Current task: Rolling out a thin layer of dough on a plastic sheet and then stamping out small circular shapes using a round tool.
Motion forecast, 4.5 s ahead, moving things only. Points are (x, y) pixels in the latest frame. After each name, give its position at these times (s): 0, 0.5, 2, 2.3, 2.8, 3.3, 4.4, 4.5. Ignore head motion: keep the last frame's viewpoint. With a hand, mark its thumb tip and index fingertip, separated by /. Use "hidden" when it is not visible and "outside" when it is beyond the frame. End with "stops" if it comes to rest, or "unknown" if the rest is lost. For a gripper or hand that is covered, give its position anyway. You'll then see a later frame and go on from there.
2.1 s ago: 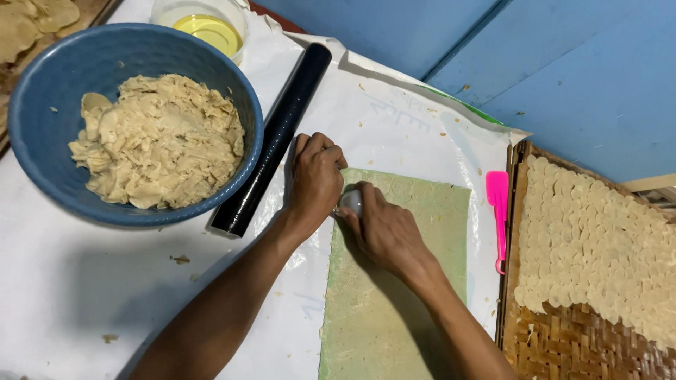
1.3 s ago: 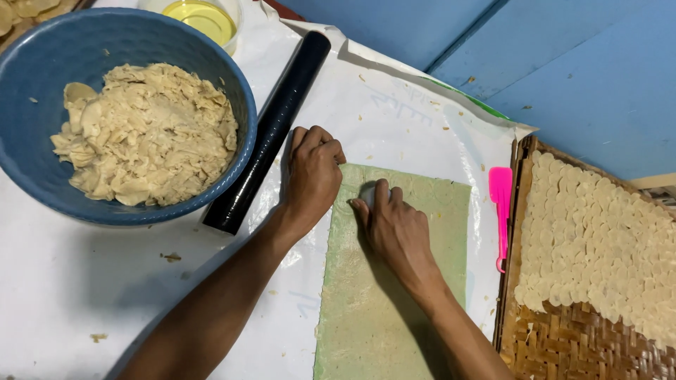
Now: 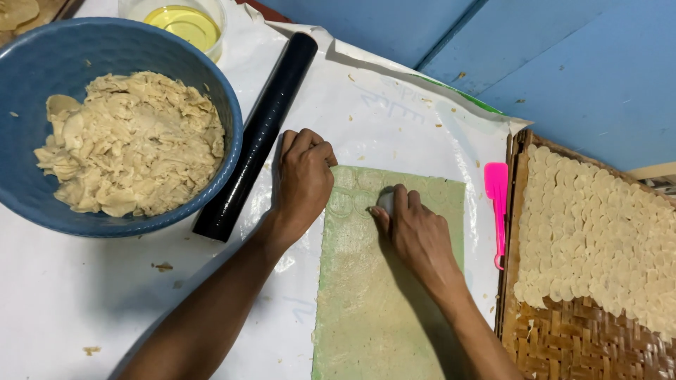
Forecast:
small white round cutter: (388, 202) (389, 206) (458, 217) (442, 218) (438, 213) (474, 229) (388, 239) (353, 240)
right hand: (375, 210)/(399, 196) (376, 210)/(395, 198) (448, 219)/(462, 210) (436, 226)/(449, 205) (429, 213)/(446, 210) (465, 232)/(481, 221) (379, 251)/(391, 225) (344, 255)/(358, 225)

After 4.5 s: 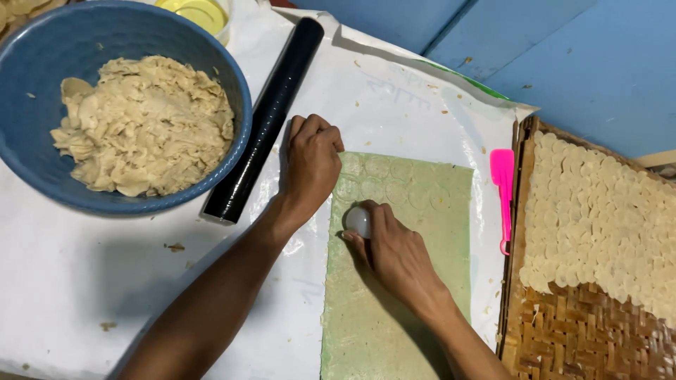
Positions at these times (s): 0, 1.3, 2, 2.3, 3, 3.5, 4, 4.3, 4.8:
small white round cutter: (358, 222) (375, 217) (371, 215) (397, 208) (397, 213) (398, 214) (431, 223) (422, 223) (419, 223)
right hand: (350, 235)/(364, 207) (362, 225)/(383, 203) (358, 224)/(383, 207) (388, 215)/(405, 205) (383, 221)/(406, 209) (386, 218)/(410, 209) (420, 227)/(437, 214) (411, 228)/(428, 218) (414, 226)/(427, 221)

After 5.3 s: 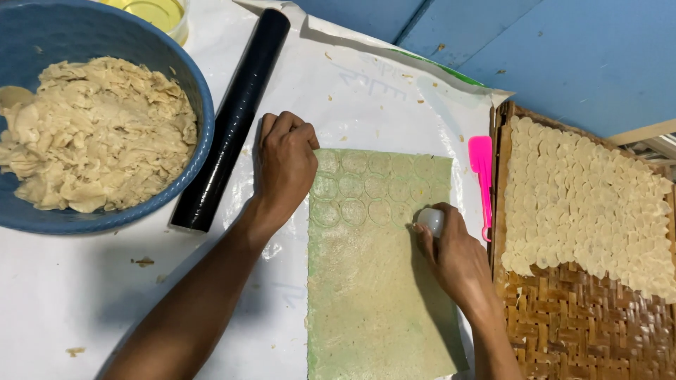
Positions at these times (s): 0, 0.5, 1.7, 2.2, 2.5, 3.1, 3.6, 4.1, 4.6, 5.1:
small white round cutter: (430, 222) (425, 218) (446, 219) (475, 208) (465, 190) (480, 160) (327, 204) (321, 199) (323, 195) (352, 208)
green plastic sheet with thin dough: (381, 264) (381, 264) (381, 264) (381, 264) (382, 269) (391, 240) (371, 238) stops
left hand: (300, 140)/(311, 152) (301, 140)/(314, 151) (303, 139)/(315, 152) (299, 140)/(317, 134) (304, 169)/(305, 175) (308, 138)/(326, 130) (297, 136)/(310, 118) stops
right hand: (421, 226)/(435, 212) (415, 221)/(432, 212) (437, 219)/(454, 220) (468, 206)/(479, 201) (454, 189)/(466, 190) (491, 156)/(479, 162) (306, 215)/(334, 188) (308, 213)/(334, 188) (312, 205)/(335, 189) (338, 216)/(358, 191)

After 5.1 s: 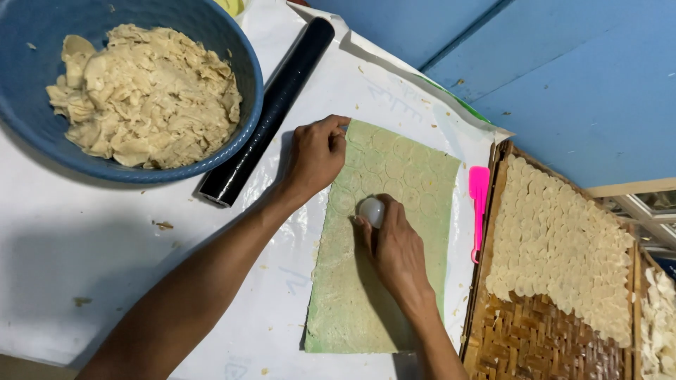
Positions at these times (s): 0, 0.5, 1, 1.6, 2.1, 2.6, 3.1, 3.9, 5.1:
small white round cutter: (371, 212) (367, 205) (394, 207) (389, 213) (387, 214) (417, 223) (408, 218) (444, 238) (438, 222)
right hand: (358, 216)/(378, 199) (354, 209)/(377, 199) (387, 210)/(396, 200) (377, 216)/(396, 209) (376, 218)/(392, 208) (407, 226)/(424, 212) (394, 218)/(415, 218) (434, 238)/(447, 232) (432, 222)/(442, 218)

